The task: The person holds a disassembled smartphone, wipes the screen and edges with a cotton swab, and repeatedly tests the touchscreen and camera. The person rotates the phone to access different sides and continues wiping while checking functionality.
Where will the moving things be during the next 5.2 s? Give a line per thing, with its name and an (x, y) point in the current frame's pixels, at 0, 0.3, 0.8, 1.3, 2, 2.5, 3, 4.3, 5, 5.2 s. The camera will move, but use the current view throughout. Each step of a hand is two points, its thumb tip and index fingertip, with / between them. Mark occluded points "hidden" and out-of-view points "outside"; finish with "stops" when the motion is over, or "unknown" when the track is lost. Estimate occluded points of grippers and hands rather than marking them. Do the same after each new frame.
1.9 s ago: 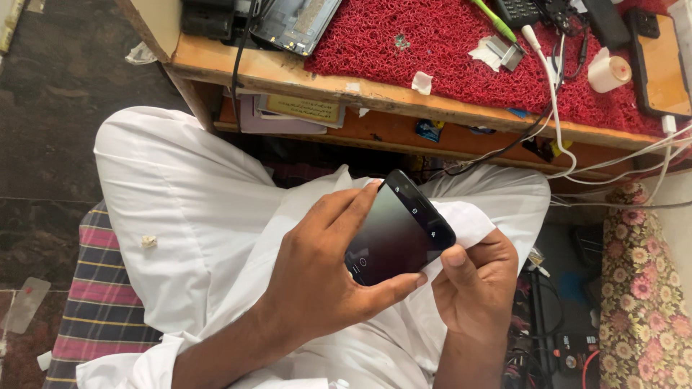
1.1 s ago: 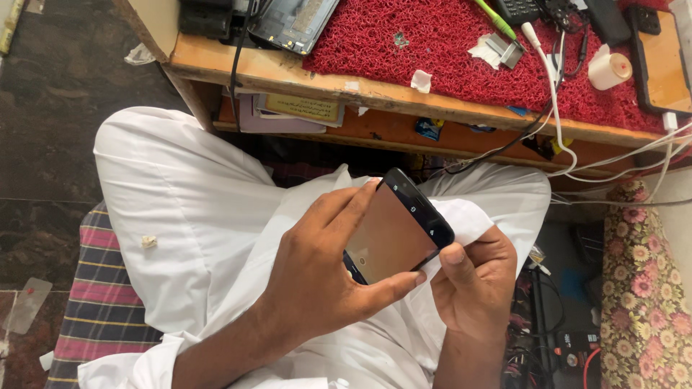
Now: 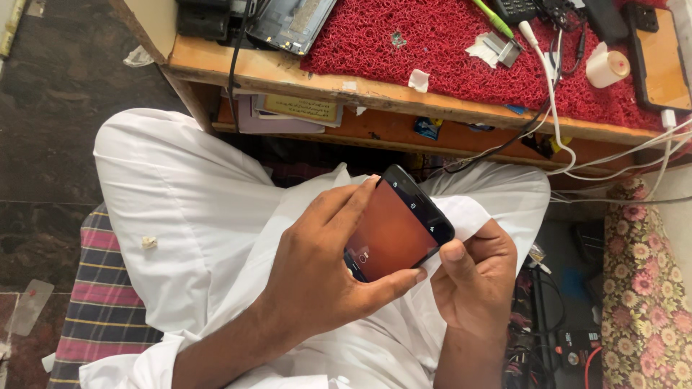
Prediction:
black smartphone with back cover removed: (387, 236) (386, 236) (384, 234) (394, 190) outside (410, 33) (352, 240) (382, 325) (388, 333) (391, 332)
left hand: (416, 280)/(371, 178) (414, 281)/(370, 180) (410, 274)/(369, 175) (427, 232)/(369, 124) outside (433, 65)/outside (297, 222)/(391, 196) outside/(406, 281) outside/(406, 289) outside/(406, 282)
right hand: (455, 246)/(442, 214) (452, 248)/(439, 214) (472, 237)/(462, 211) (489, 193)/(487, 188) (422, 169)/(420, 171) (436, 174)/(445, 156) (490, 205)/(507, 183) (417, 323)/(420, 283) (421, 315)/(457, 287) (429, 320)/(473, 302)

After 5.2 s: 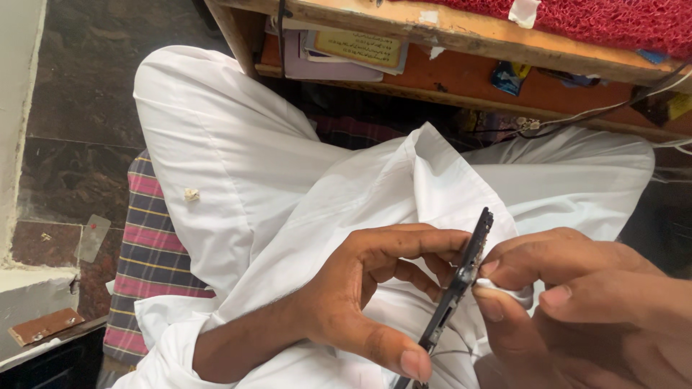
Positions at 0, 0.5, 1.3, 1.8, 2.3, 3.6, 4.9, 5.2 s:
right hand: (494, 286)/(556, 274) (494, 283)/(563, 288) (480, 285)/(554, 305) (483, 282)/(553, 311) (483, 283)/(555, 300) (485, 282)/(566, 292) (482, 300)/(556, 304) (480, 299)/(550, 299)

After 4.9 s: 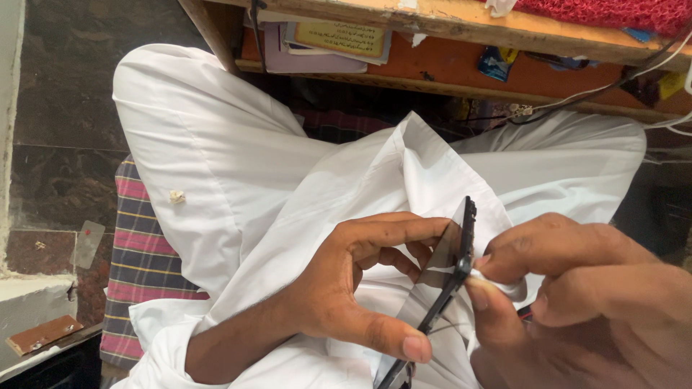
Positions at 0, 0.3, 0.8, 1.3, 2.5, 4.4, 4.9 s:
left hand: (419, 359)/(452, 228) (422, 359)/(453, 227) (422, 361)/(451, 229) (423, 356)/(451, 229) (421, 350)/(435, 214) unknown
right hand: (474, 288)/(546, 289) (472, 287)/(541, 284) (469, 290)/(544, 299) (473, 292)/(545, 298) (553, 249)/(590, 227) unknown

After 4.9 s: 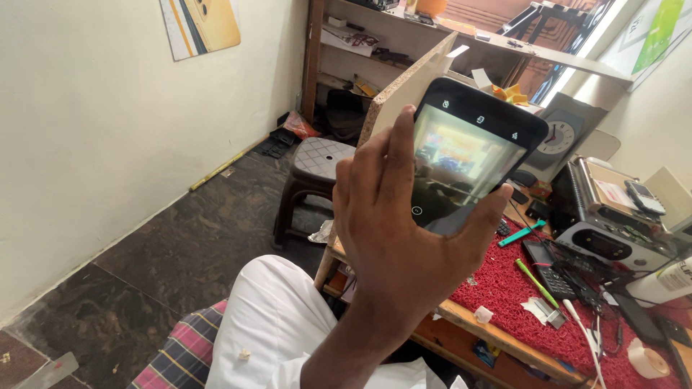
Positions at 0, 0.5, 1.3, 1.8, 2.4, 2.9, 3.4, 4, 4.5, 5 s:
black smartphone with back cover removed: (453, 180) (463, 212) (465, 271) (459, 269) (469, 276) (478, 280) (475, 283) (490, 304) stops
left hand: (501, 191)/(405, 118) (517, 237)/(453, 165) (510, 285)/(441, 226) (502, 281)/(432, 223) (507, 292)/(439, 230) (517, 301)/(444, 235) (515, 303)/(440, 239) (481, 276)/(471, 254) (467, 275)/(472, 259) (465, 279)/(470, 260)

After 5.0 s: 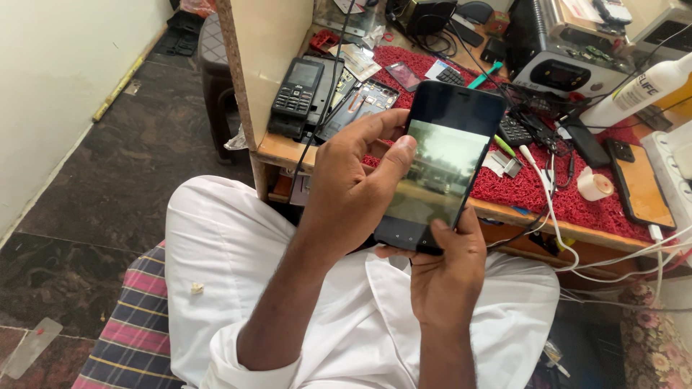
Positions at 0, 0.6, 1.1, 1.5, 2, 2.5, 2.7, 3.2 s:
right hand: (436, 219)/(430, 187) (419, 214)/(428, 190) (457, 216)/(436, 180) (451, 214)/(433, 181) (460, 214)/(435, 181) (423, 209)/(426, 187) (437, 210)/(429, 186) (443, 212)/(433, 185)

